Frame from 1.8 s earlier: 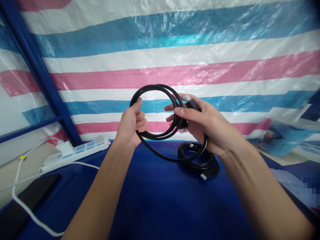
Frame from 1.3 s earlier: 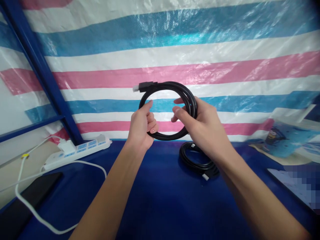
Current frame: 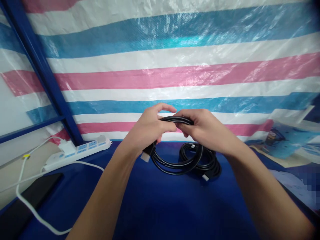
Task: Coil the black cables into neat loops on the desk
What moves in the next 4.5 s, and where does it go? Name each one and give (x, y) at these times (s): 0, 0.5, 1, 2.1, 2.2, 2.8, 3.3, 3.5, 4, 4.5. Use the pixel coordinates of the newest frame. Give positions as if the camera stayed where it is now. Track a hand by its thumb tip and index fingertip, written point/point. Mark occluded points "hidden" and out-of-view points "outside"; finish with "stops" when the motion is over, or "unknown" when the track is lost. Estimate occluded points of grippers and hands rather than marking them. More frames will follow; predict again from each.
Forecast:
black HDMI cable: (175, 145) (178, 135) (182, 127) (129, 149) (129, 149) (133, 151) (135, 149) (134, 150) (123, 150) (126, 150)
left hand: (173, 127)/(176, 113) (174, 116)/(170, 122) (178, 119)/(179, 120) (126, 148)/(123, 145) (125, 148)/(123, 145) (127, 149)/(126, 144) (141, 155)/(139, 155) (144, 155)/(139, 156) (131, 158)/(128, 150) (135, 154)/(131, 155)
right hand: (178, 122)/(174, 127) (183, 117)/(182, 122) (191, 112)/(181, 110) (134, 145)/(136, 142) (134, 145)/(136, 141) (211, 152)/(204, 151) (228, 175)/(219, 172) (228, 176)/(220, 174) (227, 176)/(220, 174) (224, 173)/(218, 172)

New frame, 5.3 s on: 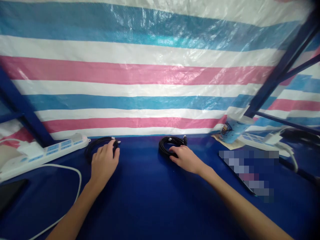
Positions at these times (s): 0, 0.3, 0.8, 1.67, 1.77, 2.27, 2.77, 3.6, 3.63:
black HDMI cable: (173, 147) (170, 148) (194, 122) (162, 129) (167, 132) (139, 127) (156, 124) (142, 137) (142, 136)
left hand: (117, 148)/(114, 141) (122, 155)/(124, 146) (136, 164)/(139, 157) (143, 128)/(145, 125) (129, 118)/(134, 115) (118, 102)/(120, 94) (147, 105)/(149, 104) (107, 88)/(114, 95) (106, 88)/(113, 95)
right hand: (169, 156)/(169, 153) (169, 152)/(170, 148) (197, 121)/(198, 120) (172, 113)/(171, 121) (172, 117)/(170, 121) (141, 150)/(134, 130) (166, 113)/(161, 116) (155, 121)/(151, 124) (155, 120)/(152, 124)

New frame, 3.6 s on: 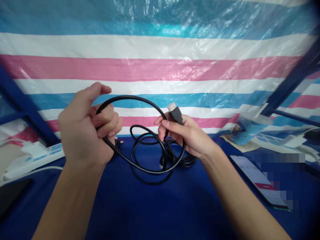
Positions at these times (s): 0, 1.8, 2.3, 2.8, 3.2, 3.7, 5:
black HDMI cable: (145, 140) (160, 108) (157, 120) (153, 134) (156, 147) (160, 166) (148, 158)
right hand: (160, 122)/(157, 126) (210, 122)/(204, 116) unknown

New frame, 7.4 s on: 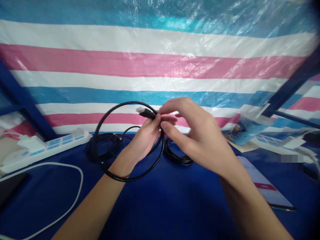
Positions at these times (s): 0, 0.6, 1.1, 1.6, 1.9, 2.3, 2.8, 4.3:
black HDMI cable: (129, 140) (128, 151) (153, 131) (165, 162) (131, 113) (140, 108) (147, 163) (158, 149)
left hand: (159, 110)/(170, 107) (150, 100)/(168, 85) (165, 127)/(171, 118) unknown
right hand: (165, 126)/(156, 116) (160, 133)/(157, 139) (190, 96)/(184, 104) (163, 128)/(164, 129) (146, 127)/(146, 121) (130, 144)/(140, 124) (173, 174)/(165, 169) (165, 133)/(158, 134)

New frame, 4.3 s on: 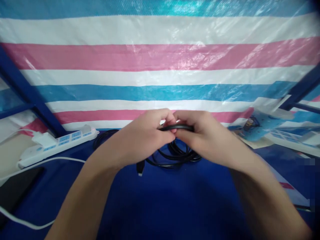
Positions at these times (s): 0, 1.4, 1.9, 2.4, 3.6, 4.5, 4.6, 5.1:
black HDMI cable: (167, 145) (163, 108) (180, 146) (178, 134) (159, 105) (188, 150) (182, 147) (171, 142)
left hand: (174, 133)/(178, 129) (147, 98)/(138, 108) (168, 185)/(186, 144) (169, 119)/(170, 98) (145, 101)/(139, 104) (189, 138)/(186, 129) (179, 133)/(177, 121) (170, 129)/(168, 124)
right hand: (174, 128)/(167, 130) (168, 112)/(171, 90) (184, 136)/(172, 141) (181, 114)/(171, 118) (164, 111)/(164, 96) (190, 132)/(184, 142) (184, 126)/(177, 131) (167, 126)/(164, 129)

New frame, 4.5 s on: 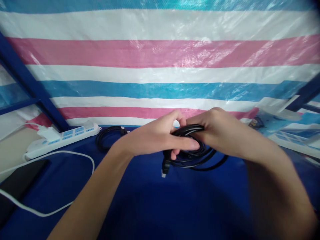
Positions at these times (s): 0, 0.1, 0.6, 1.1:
black HDMI cable: (190, 147) (184, 143) (173, 139) (161, 103)
left hand: (191, 134)/(189, 126) (182, 129)/(180, 117) (172, 126)/(170, 121) (141, 97)/(132, 103)
right hand: (193, 130)/(186, 139) (187, 123)/(180, 128) (169, 123)/(167, 125) (206, 90)/(171, 91)

